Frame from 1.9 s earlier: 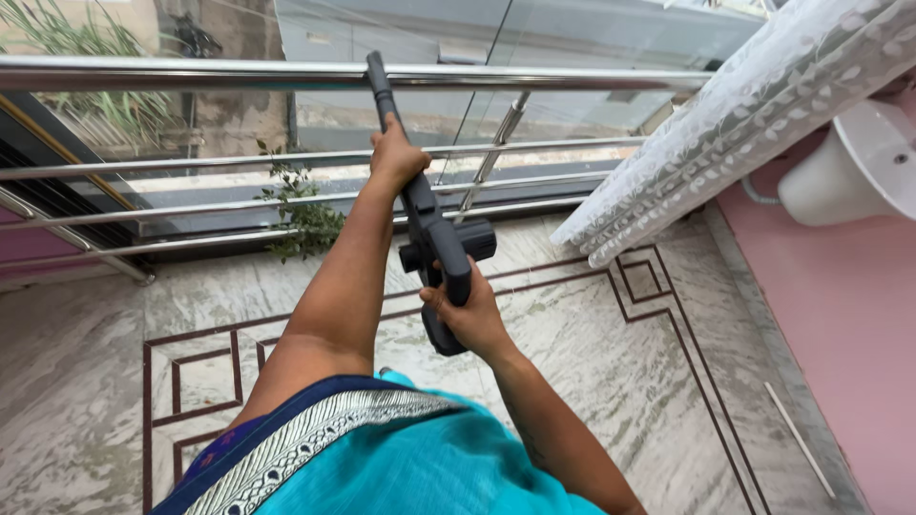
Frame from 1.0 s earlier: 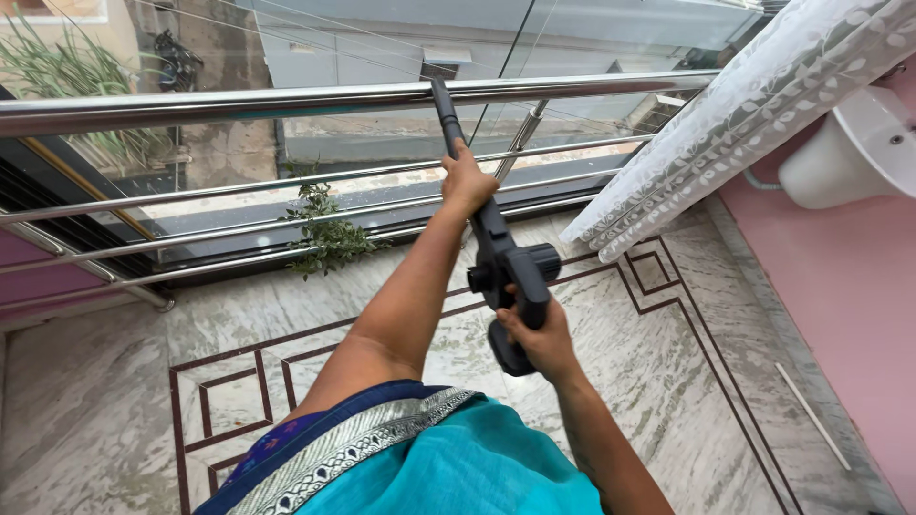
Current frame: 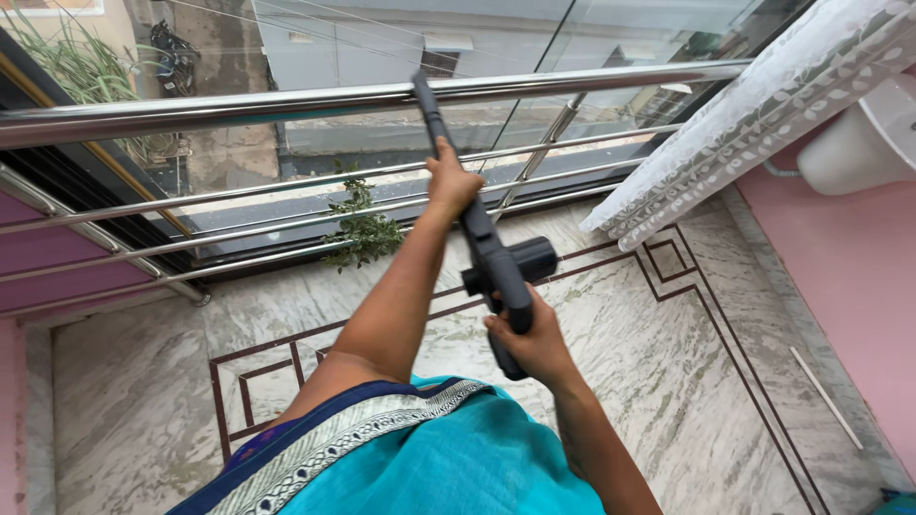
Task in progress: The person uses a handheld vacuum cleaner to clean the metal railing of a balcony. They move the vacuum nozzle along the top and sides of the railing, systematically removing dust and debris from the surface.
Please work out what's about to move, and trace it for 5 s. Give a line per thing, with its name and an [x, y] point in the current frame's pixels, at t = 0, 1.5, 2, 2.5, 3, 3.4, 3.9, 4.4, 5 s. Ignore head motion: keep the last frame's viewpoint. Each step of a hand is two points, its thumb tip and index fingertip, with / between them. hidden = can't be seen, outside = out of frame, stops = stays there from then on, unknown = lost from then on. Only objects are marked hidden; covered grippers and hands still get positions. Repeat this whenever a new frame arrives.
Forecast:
black handheld vacuum cleaner: [484, 245] [457, 237] [474, 241] [486, 249] [487, 247] [442, 246] [437, 248] [462, 249] [452, 251]
left hand: [479, 181]/[433, 134] [443, 172]/[398, 128] [468, 176]/[422, 129] [482, 185]/[440, 137] [482, 184]/[438, 137] [433, 183]/[382, 139] [430, 187]/[380, 142] [460, 183]/[415, 135] [445, 191]/[397, 144]
right hand: [485, 320]/[496, 297] [465, 307]/[474, 284] [471, 316]/[485, 291] [479, 324]/[491, 302] [480, 326]/[493, 304] [443, 331]/[456, 305] [436, 335]/[448, 307] [458, 333]/[471, 305] [457, 331]/[467, 303]

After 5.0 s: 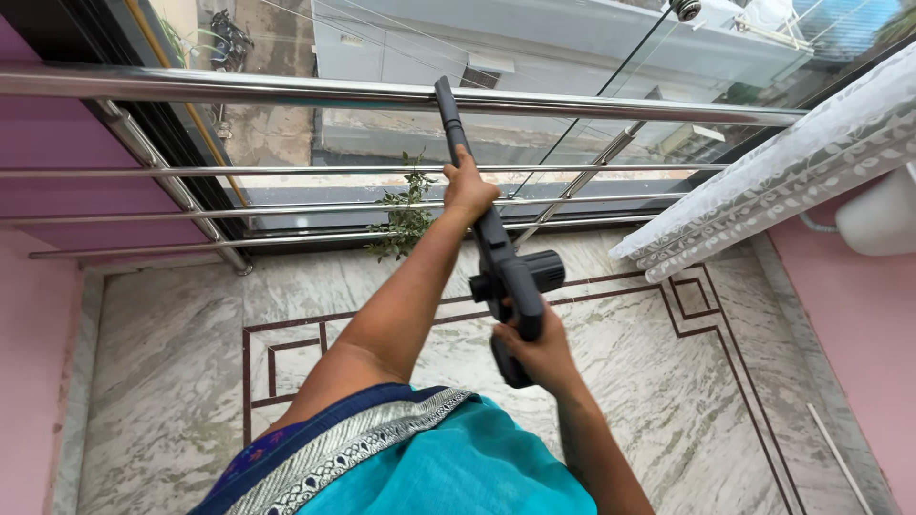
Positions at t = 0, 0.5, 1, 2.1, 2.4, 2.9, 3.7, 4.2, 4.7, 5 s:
black handheld vacuum cleaner: [495, 250] [497, 246] [489, 247] [468, 251] [435, 253] [428, 262] [360, 249] [348, 252] [346, 251] [369, 241]
left hand: [492, 192]/[451, 142] [491, 188]/[453, 140] [480, 186]/[437, 138] [471, 195]/[444, 147] [440, 192]/[413, 146] [444, 199]/[419, 152] [372, 182]/[340, 132] [364, 186]/[336, 137] [359, 183]/[326, 131] [374, 184]/[364, 185]
right hand: [495, 328]/[507, 302] [496, 323]/[509, 300] [496, 324]/[507, 298] [459, 327]/[477, 304] [418, 327]/[438, 307] [398, 341]/[415, 318] [330, 330]/[352, 306] [315, 332]/[339, 304] [317, 332]/[338, 303] [363, 320]/[380, 293]

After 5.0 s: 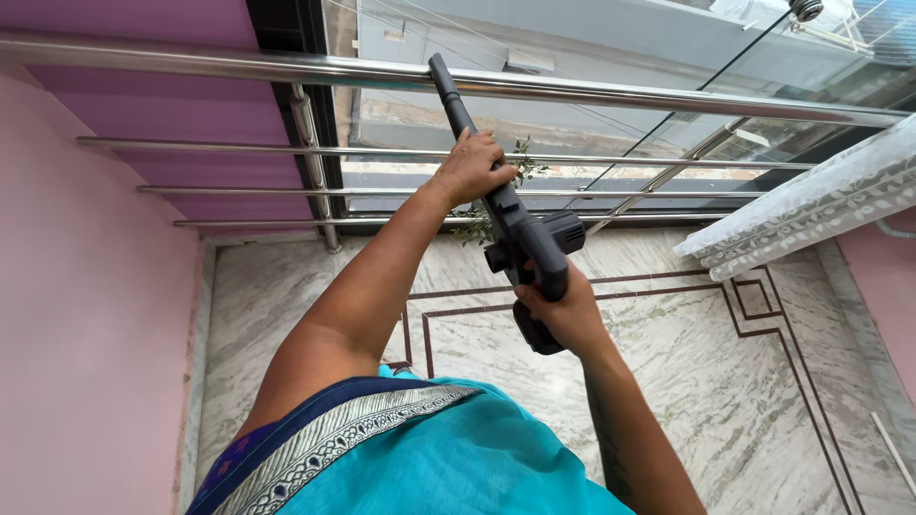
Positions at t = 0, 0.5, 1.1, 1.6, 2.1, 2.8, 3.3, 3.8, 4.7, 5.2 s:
black handheld vacuum cleaner: [512, 222] [490, 224] [472, 222] [451, 221] [446, 224] [410, 228] [430, 227] [435, 224] [453, 218] [450, 209]
left hand: [512, 169]/[498, 169] [495, 163]/[492, 168] [489, 160]/[444, 105] [447, 149]/[412, 103] [443, 154]/[412, 98] [414, 157]/[386, 104] [428, 151]/[393, 104] [433, 150]/[400, 101] [441, 150]/[404, 104] [441, 143]/[406, 99]
right hand: [518, 292]/[531, 269] [489, 298]/[507, 278] [461, 294]/[477, 278] [440, 297]/[454, 272] [427, 299]/[443, 273] [389, 315]/[409, 287] [420, 315]/[433, 272] [422, 313]/[437, 275] [446, 295]/[457, 267] [449, 284]/[463, 260]

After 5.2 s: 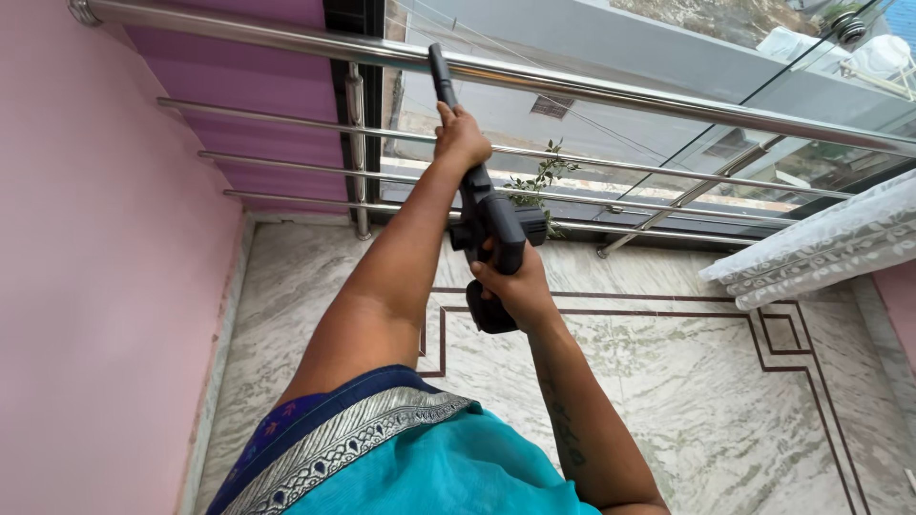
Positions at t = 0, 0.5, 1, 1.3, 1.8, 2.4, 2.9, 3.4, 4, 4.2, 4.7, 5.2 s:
black handheld vacuum cleaner: [479, 202] [461, 195] [442, 201] [447, 197] [485, 209] [525, 200] [528, 172] [525, 148] [485, 120] [481, 111] [468, 118] [456, 150]
left hand: [477, 142]/[449, 98] [455, 139]/[422, 97] [443, 144]/[413, 97] [450, 123]/[421, 113] [478, 109]/[472, 111] [511, 74]/[514, 79] [516, 21]/[506, 12] outside outside outside [473, 11]/outside [457, 50]/outside
right hand: [472, 267]/[488, 247] [456, 259]/[470, 238] [428, 266]/[443, 244] [434, 270]/[449, 247] [473, 296]/[488, 276] [523, 303]/[539, 281] [531, 298]/[536, 274] [555, 266]/[543, 240] [488, 240]/[491, 199] [477, 229]/[487, 187] [447, 226]/[470, 196] [439, 248]/[459, 221]

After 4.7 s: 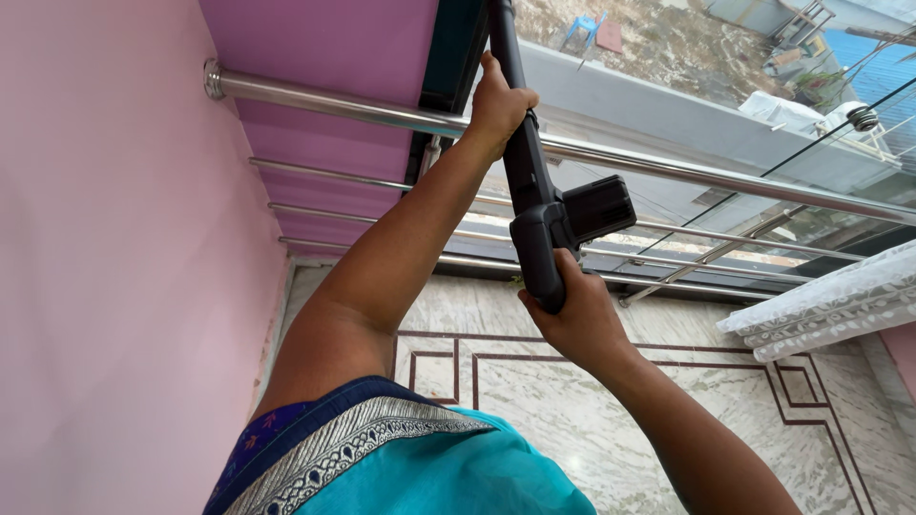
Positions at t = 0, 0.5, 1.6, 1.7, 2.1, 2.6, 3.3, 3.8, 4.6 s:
black handheld vacuum cleaner: [532, 193] [519, 220] [485, 259] [471, 254] [463, 261] [479, 263] [423, 259] [385, 253] [347, 245]
left hand: [533, 100]/[487, 54] [516, 131]/[473, 85] [492, 207]/[446, 159] [482, 207]/[443, 157] [473, 207]/[443, 165] [469, 202]/[427, 166] [408, 197]/[379, 157] [377, 193]/[346, 152] [340, 184]/[291, 142]
right hand: [521, 294]/[542, 267] [511, 314]/[531, 289] [480, 319]/[493, 303] [461, 318]/[478, 300] [456, 345]/[460, 288] [487, 336]/[495, 305] [424, 328]/[434, 301] [376, 329]/[389, 299] [334, 323]/[348, 292]

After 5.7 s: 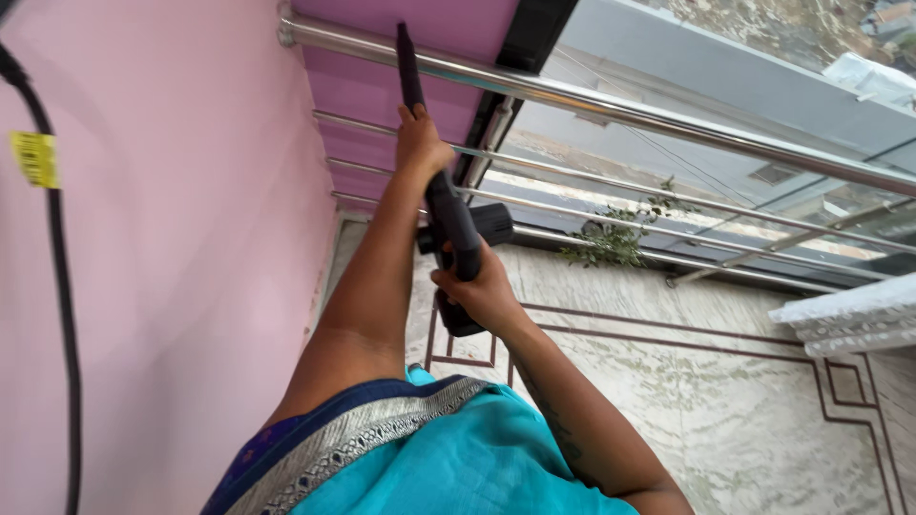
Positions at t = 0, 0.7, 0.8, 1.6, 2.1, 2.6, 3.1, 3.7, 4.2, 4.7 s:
black handheld vacuum cleaner: [445, 207] [527, 237] [520, 239] [564, 247] [599, 261] [612, 271] [607, 269] [589, 262] [586, 259] [577, 261]
left hand: [441, 157]/[414, 108] [526, 184]/[496, 136] [521, 182]/[490, 131] [555, 150]/[540, 150] [582, 166]/[578, 170] [599, 170]/[598, 171] [603, 171]/[598, 177] [594, 174]/[582, 179] [590, 202]/[580, 151] [578, 211]/[569, 157]
right hand: [433, 275]/[447, 249] [522, 307]/[535, 280] [515, 307]/[528, 283] [570, 323]/[582, 299] [629, 341]/[633, 316] [623, 360]/[637, 335] [598, 352]/[615, 334] [587, 342]/[603, 317] [588, 322]/[601, 304] [578, 323]/[589, 307]

